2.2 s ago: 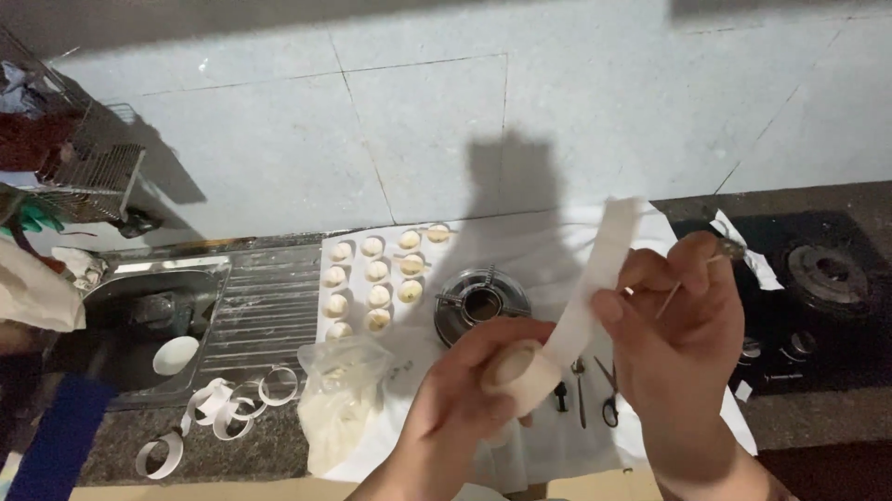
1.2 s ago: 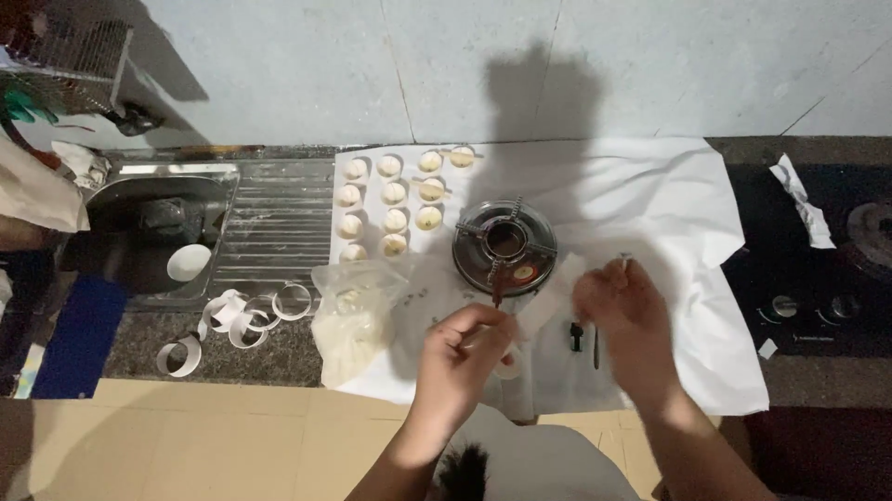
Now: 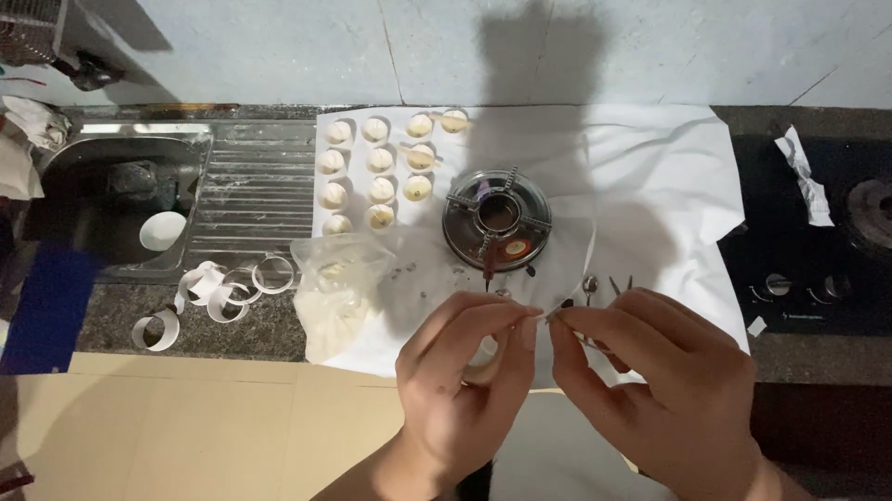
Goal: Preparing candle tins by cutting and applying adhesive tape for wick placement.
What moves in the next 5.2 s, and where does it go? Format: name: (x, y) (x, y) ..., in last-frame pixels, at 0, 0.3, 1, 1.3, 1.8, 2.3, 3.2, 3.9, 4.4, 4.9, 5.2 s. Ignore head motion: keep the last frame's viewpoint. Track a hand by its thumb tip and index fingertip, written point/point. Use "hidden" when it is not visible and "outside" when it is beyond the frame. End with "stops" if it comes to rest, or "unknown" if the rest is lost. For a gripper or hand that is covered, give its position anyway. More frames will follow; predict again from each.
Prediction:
roll of adhesive tape: (482, 356) (486, 362) (485, 340) (480, 334) (491, 330) (455, 325) (422, 321) stops
candle wick with metal tab: (555, 315) (550, 318) hidden hidden hidden hidden (548, 392) (572, 336) hidden hidden hidden
white paper cup: (497, 337) (497, 337) (497, 337) (497, 337) (497, 337) (497, 337) (497, 337) (534, 321) (545, 345) (553, 342) (541, 337)
left hand: (525, 320)/(528, 317) (528, 324)/(530, 322) (519, 317)/(528, 309) (518, 315)/(519, 325) (507, 311)/(517, 337) (437, 319)/(435, 311) (501, 364)/(484, 318) (532, 360)/(516, 287) (545, 380)/(533, 302) (558, 377)/(539, 299) (546, 365)/(537, 295)
right hand: (561, 319)/(570, 334) (561, 319)/(567, 331) (541, 313)/(552, 323) (539, 326)/(536, 332) (545, 327)/(537, 339) (551, 335)/(544, 341) (551, 399)/(550, 405) (582, 355)/(577, 332) (585, 312)/(572, 341) (579, 312)/(585, 357) (559, 312)/(556, 343)

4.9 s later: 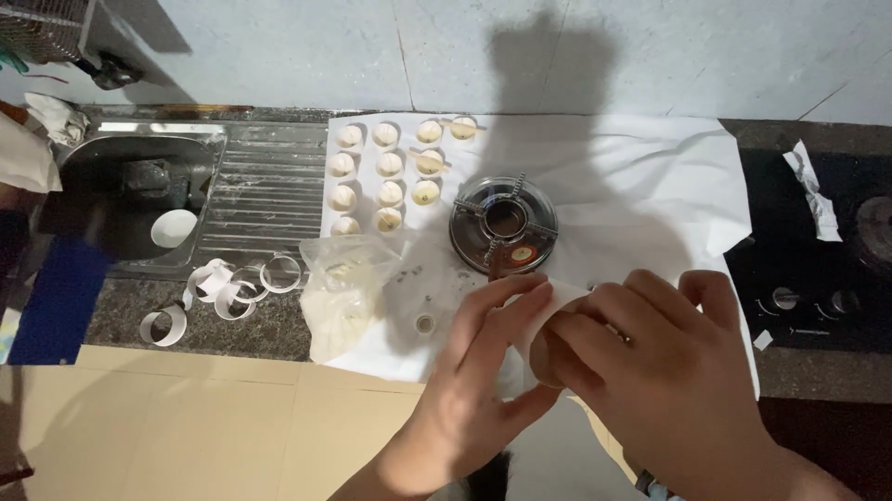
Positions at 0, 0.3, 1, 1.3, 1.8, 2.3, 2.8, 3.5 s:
candle wick with metal tab: hidden hidden hidden hidden (514, 373) (517, 379) (515, 383) (471, 356)
white paper cup: (555, 338) (543, 334) (527, 385) (524, 382) (522, 377) (522, 382) (520, 385) (474, 356)
left hand: (559, 374)/(542, 295) (548, 363)/(541, 292) (543, 415)/(543, 358) (541, 412)/(537, 352) (533, 406)/(525, 349) (536, 409)/(525, 355) (535, 418)/(524, 360) (482, 377)/(468, 337)
right hand: (581, 309)/(586, 353) (562, 311)/(558, 341) (548, 382)/(540, 388) (538, 388)/(536, 390) (541, 383)/(536, 367) (530, 388)/(522, 375) (531, 391)/(525, 380) (543, 371)/(566, 393)

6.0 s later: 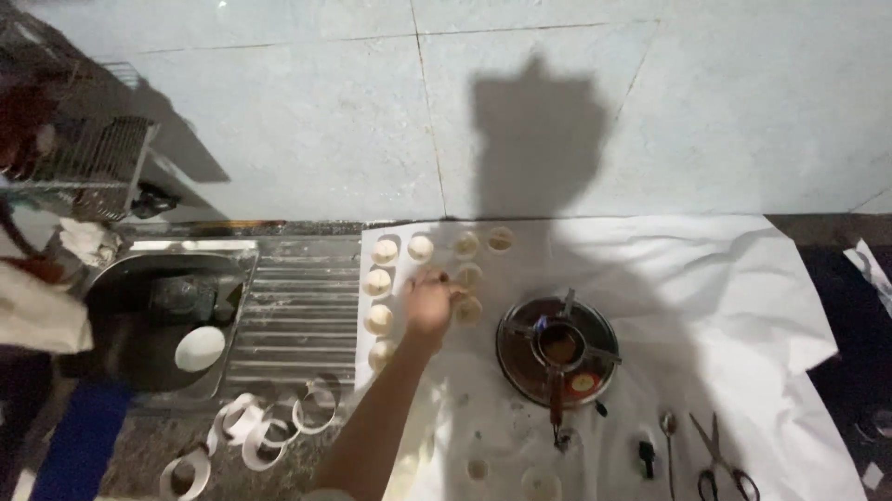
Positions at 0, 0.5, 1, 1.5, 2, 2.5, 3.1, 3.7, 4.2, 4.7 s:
wooden craft stick: (454, 291) outside outside outside (553, 497) (546, 493) (543, 490) (543, 493) (548, 491) (541, 479)
left hand: (465, 296)/(462, 297) outside (541, 498)/(526, 477) (545, 482)/(541, 477) (546, 477)/(540, 472) (545, 478)/(536, 476) (527, 488)/(514, 464) (519, 480)/(516, 468) (509, 475)/(501, 461) outside/(516, 491)

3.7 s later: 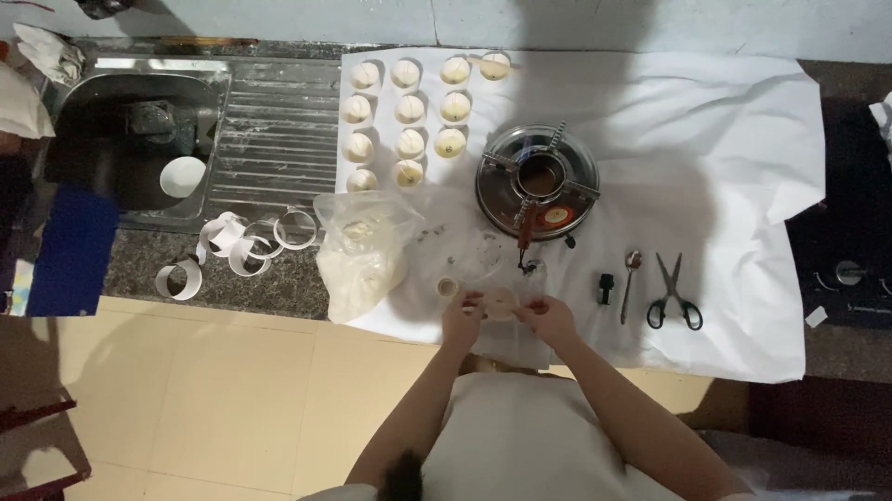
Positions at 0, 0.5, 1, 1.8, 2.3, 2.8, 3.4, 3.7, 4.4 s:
small metal pot with wooden handle: (539, 174) (539, 174) (539, 174) (540, 176) (543, 171) (544, 168) (549, 196) (540, 243) (524, 275)
left hand: (482, 302)/(481, 294) (471, 295)/(467, 286) (488, 323)/(480, 315) (464, 367)/(478, 357) (440, 394)/(438, 373) (439, 391)/(435, 369) (406, 425)/(407, 418) (409, 437)/(414, 430) (420, 441)/(426, 435)
right hand: (518, 309)/(526, 307) (527, 301)/(535, 302) (570, 305)/(568, 310) (517, 240)/(519, 260) (528, 227)/(526, 247) (544, 221)/(533, 233) (594, 257)/(584, 275) (600, 294)/(595, 297) (576, 312)/(584, 312)

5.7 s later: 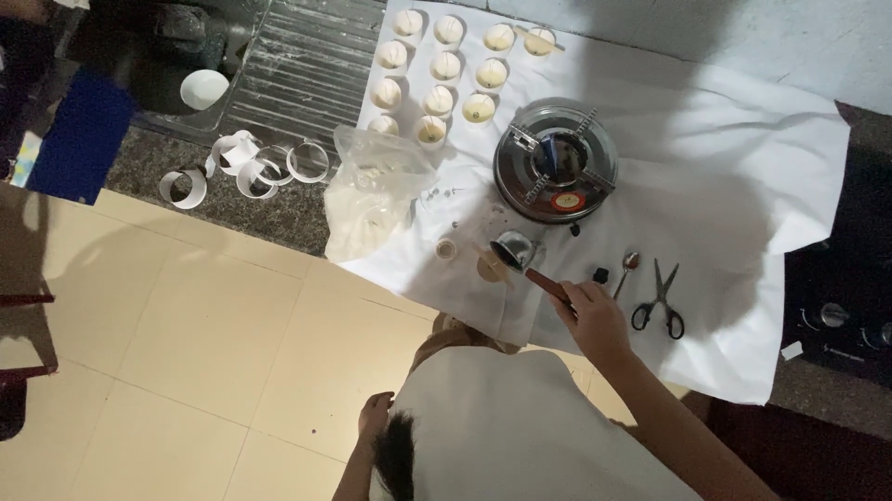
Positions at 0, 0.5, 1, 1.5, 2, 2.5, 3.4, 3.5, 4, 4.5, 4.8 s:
small metal pot with wooden handle: (511, 250) (508, 252) (503, 251) (509, 253) (557, 180) (565, 150) stops
left hand: (387, 397)/(395, 393) (387, 396)/(393, 393) (385, 396)/(393, 392) (385, 393)/(392, 389) (383, 392)/(390, 391) (379, 399)/(385, 392) (377, 398)/(383, 396) (379, 396)/(382, 397) (381, 396)/(384, 395) (380, 397)/(385, 394) (452, 315)/(445, 304)
right hand: (554, 301)/(563, 285) (554, 302)/(561, 286) (554, 301)/(561, 284) (559, 302)/(566, 284) (617, 238)/(613, 250) (590, 201)/(581, 210) (532, 206)/(524, 220) (530, 208)/(524, 223) (529, 210)/(524, 225) (548, 236)/(564, 237) (543, 283)/(543, 282)

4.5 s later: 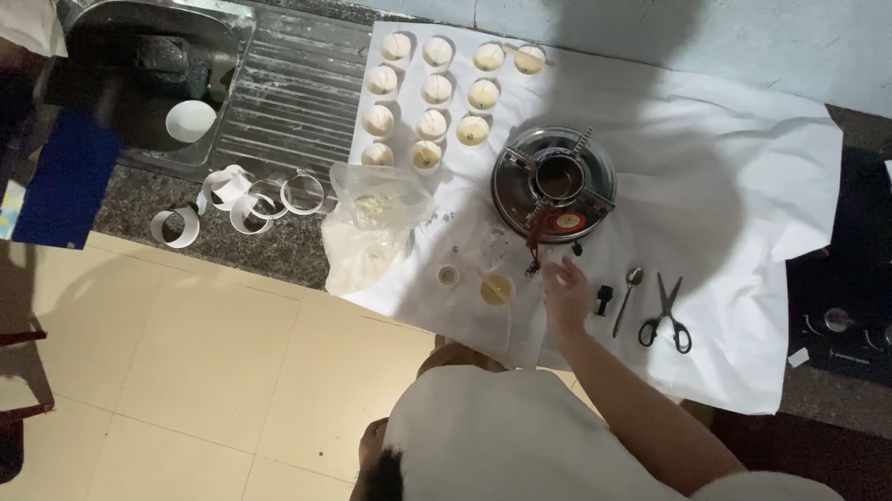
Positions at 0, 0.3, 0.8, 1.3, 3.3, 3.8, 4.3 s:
white paper cup: (498, 289) (498, 289) (499, 295) (495, 300) (481, 54) (408, 59) (443, 81)
wooden craft stick: (498, 288) (498, 288) (504, 300) (500, 305) (483, 54) (420, 60) (453, 78)
left hand: (386, 426)/(391, 422) (455, 344)/(447, 332) (491, 316)/(506, 278) (489, 317)/(495, 283) (471, 67)/(467, 46) (408, 83)/(402, 42) (452, 104)/(433, 65)
right hand: (548, 262)/(563, 259) (545, 307)/(545, 305) (595, 394)/(586, 391) (588, 392)/(579, 391) unknown

